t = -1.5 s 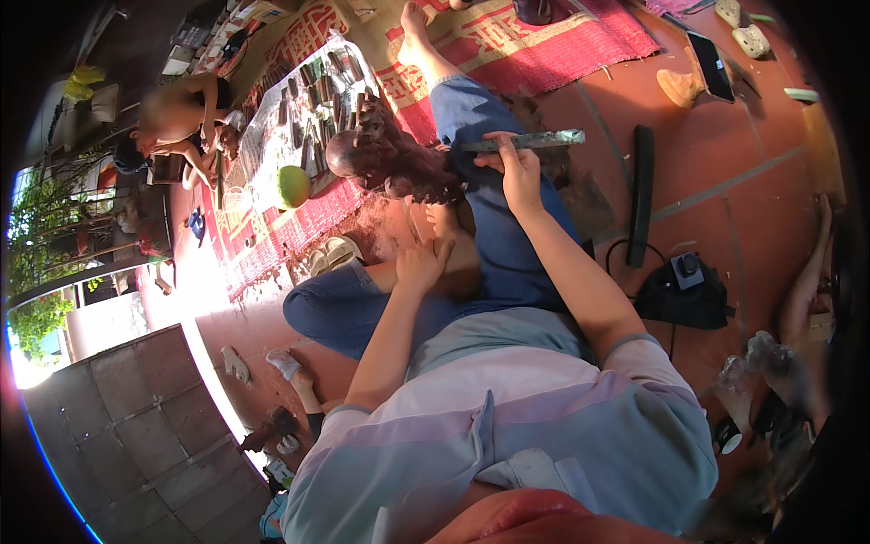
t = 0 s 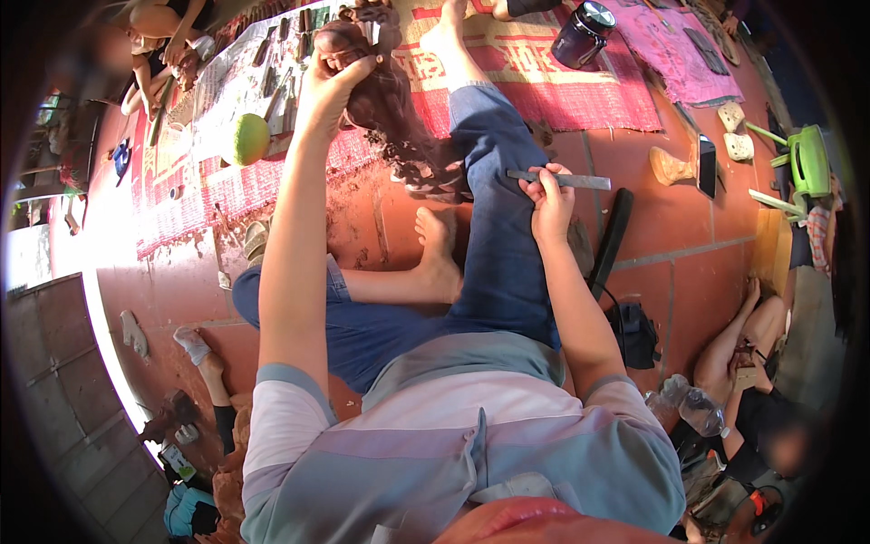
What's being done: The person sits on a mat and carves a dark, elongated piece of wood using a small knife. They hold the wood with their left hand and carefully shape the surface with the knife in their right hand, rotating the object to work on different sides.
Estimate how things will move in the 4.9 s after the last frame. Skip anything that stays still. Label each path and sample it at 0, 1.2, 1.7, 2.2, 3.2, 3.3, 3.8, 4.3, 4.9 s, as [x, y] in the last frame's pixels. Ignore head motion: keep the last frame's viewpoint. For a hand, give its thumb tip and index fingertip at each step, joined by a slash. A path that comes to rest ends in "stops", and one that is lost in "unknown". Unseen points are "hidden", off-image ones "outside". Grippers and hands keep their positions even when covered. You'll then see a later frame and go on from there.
dark carved wooden statue: [387, 116] [341, 169] [336, 184] [327, 191] [330, 193] [326, 197] [329, 203] [333, 219] [334, 206]
flat metal carving knife: [559, 180] [553, 181] [528, 176] [470, 143] [458, 155] [464, 139] [474, 148] [476, 187] [490, 186]
left hand: [373, 61]/[359, 41] [281, 165]/[272, 143] [250, 199]/[241, 178] [223, 222]/[231, 200] [208, 227]/[227, 193] [206, 238]/[219, 209] [211, 239]/[220, 214] [212, 249]/[227, 224] [222, 240]/[227, 217]
right hand: [545, 171]/[548, 167] [536, 172]/[539, 168] [507, 163]/[496, 179] [453, 146]/[447, 143] [451, 138]/[441, 137] [453, 133]/[443, 128] [456, 141]/[447, 147] [457, 176]/[444, 179] [486, 174]/[474, 162]

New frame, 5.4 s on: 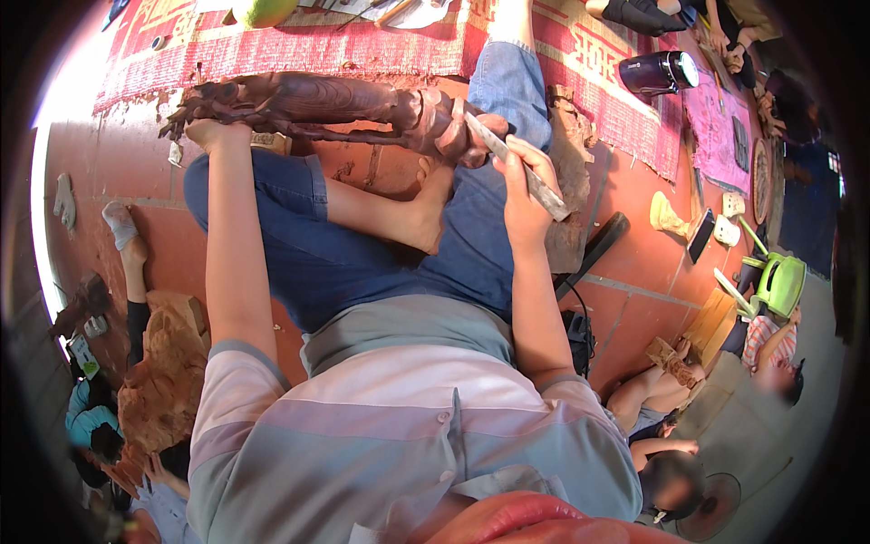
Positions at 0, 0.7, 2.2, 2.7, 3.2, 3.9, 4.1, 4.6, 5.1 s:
dark carved wooden statue: [333, 105] [335, 97] stops
flat metal carving knife: [517, 166] [488, 170] [498, 164] [504, 168] [497, 161] [489, 157] [493, 158] [495, 155] [497, 167]
left hand: [194, 105]/[206, 80] [191, 88]/[208, 65] [200, 72]/[215, 56] stops
right hand: [508, 156]/[510, 147] [476, 171]/[489, 165] [481, 154]/[489, 152] [485, 149]/[492, 145] [486, 154]/[491, 151] [477, 150]/[482, 148] [483, 153]/[489, 152] [474, 143]/[482, 137] [479, 149]/[483, 142]

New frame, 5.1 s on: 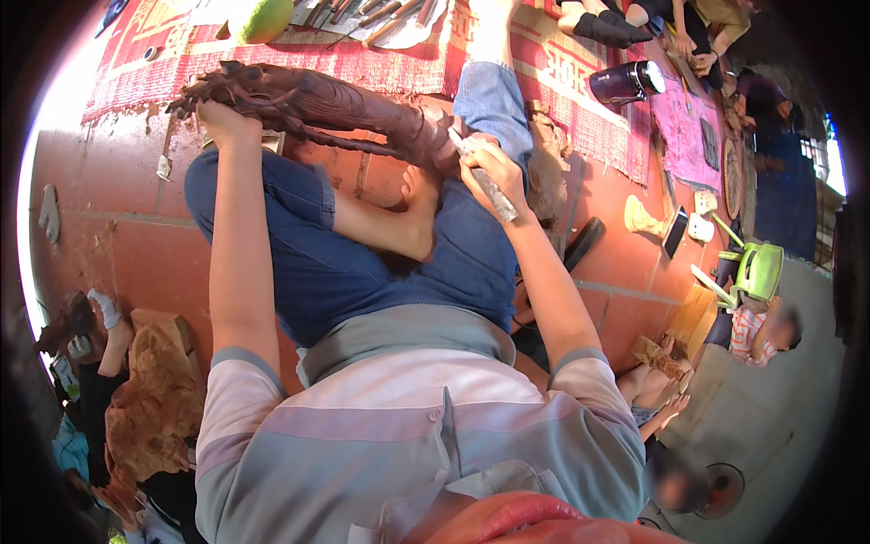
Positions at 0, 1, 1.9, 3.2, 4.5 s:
flat metal carving knife: [481, 174] [475, 164] [487, 144] [492, 147] [480, 133]
left hand: [204, 83]/[218, 67] [200, 87]/[213, 72] [197, 90]/[216, 73] [199, 87]/[211, 73] [230, 67]/[262, 51]
right hand: [464, 159]/[467, 152] [460, 149]/[464, 143] [462, 137]/[468, 137] [477, 137]/[475, 135] [461, 129]/[464, 130]

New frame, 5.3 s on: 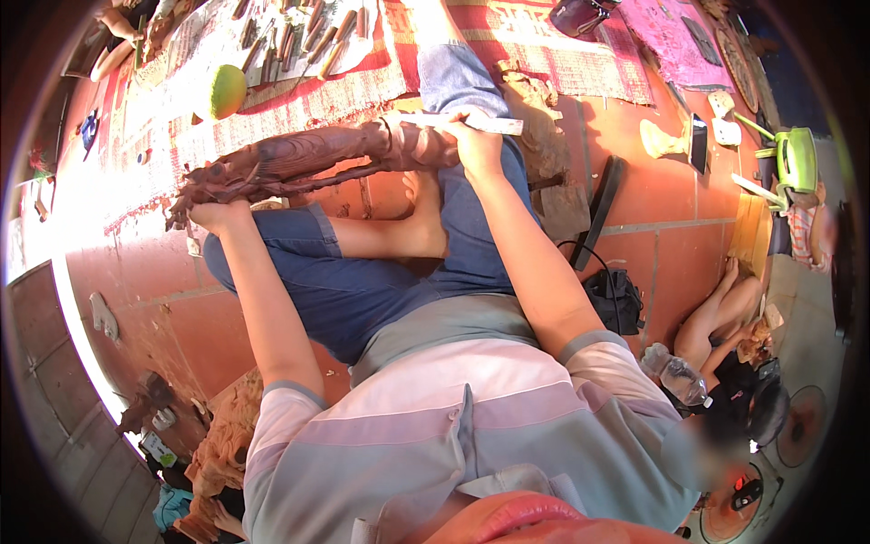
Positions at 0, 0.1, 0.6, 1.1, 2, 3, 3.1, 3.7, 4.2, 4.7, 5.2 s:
dark carved wooden statue: [313, 152] [312, 151] [309, 150] [305, 153] [303, 154] [300, 156] [304, 157] [299, 163] [336, 153] [336, 157] [346, 155]
flat metal carving knife: [462, 122] [476, 124] [471, 119] [463, 125] [460, 131] [451, 128] [468, 132] [459, 127] [474, 139] [469, 147] [468, 147]
left hand: [186, 195]/[194, 171] [186, 193]/[194, 170] [186, 191]/[195, 165] [181, 192]/[192, 166] [185, 193]/[195, 170] [186, 193]/[193, 171] [188, 194]/[193, 174] [181, 190]/[194, 167] [286, 132]/[299, 116] [341, 142]/[354, 126] [349, 146]/[365, 132]
right hand: [446, 127]/[451, 122] [457, 122]/[463, 120] [454, 119]/[457, 118] [443, 122]/[449, 124] [439, 123]/[446, 128] [434, 123]/[440, 128] [446, 126]/[453, 133] [432, 121]/[433, 116] [451, 141]/[447, 131] [454, 143]/[437, 135] [447, 159]/[445, 139]

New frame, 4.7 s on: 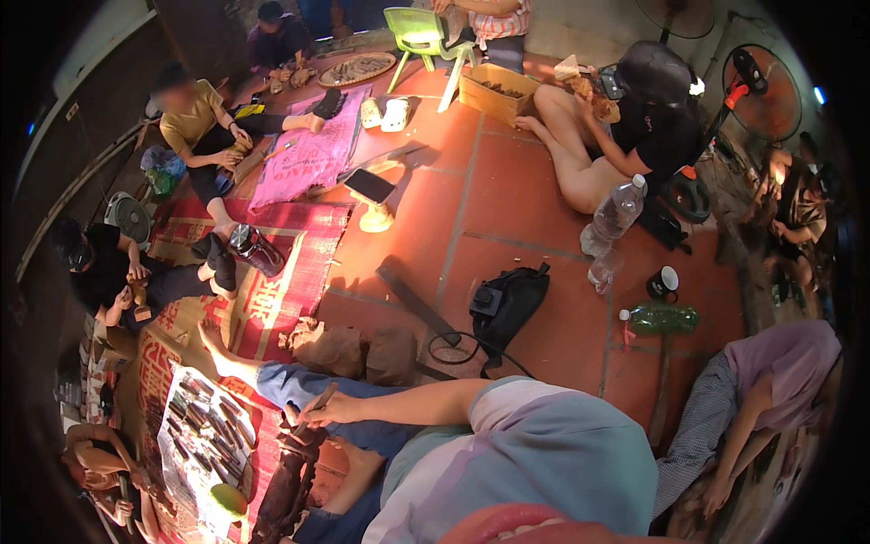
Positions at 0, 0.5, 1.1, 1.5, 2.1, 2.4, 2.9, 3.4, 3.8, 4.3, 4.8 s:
left hand: [275, 474]/[277, 460] [281, 472]/[284, 456] [255, 497]/[256, 480] [237, 528]/[236, 512] outside/[246, 533] outside/[253, 536] outside outside stops

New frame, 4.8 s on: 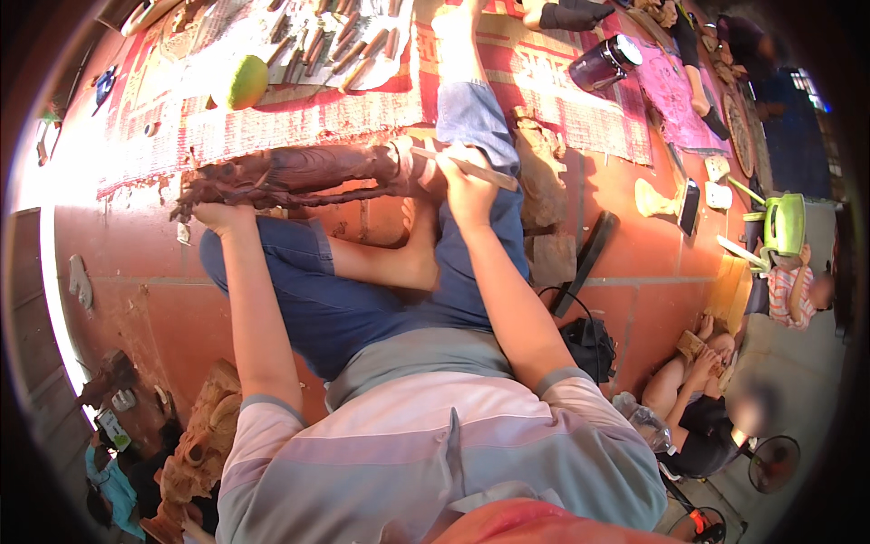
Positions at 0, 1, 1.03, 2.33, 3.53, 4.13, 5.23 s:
flat metal carving knife: [464, 167] [462, 164] [461, 163] [469, 166] [463, 150] [466, 142] [475, 142]
right hand: [445, 160]/[448, 159] [442, 154]/[449, 155] [445, 154]/[451, 155] [446, 155]/[452, 154] [450, 148]/[455, 146] [454, 141]/[455, 137] [465, 138]/[460, 136]

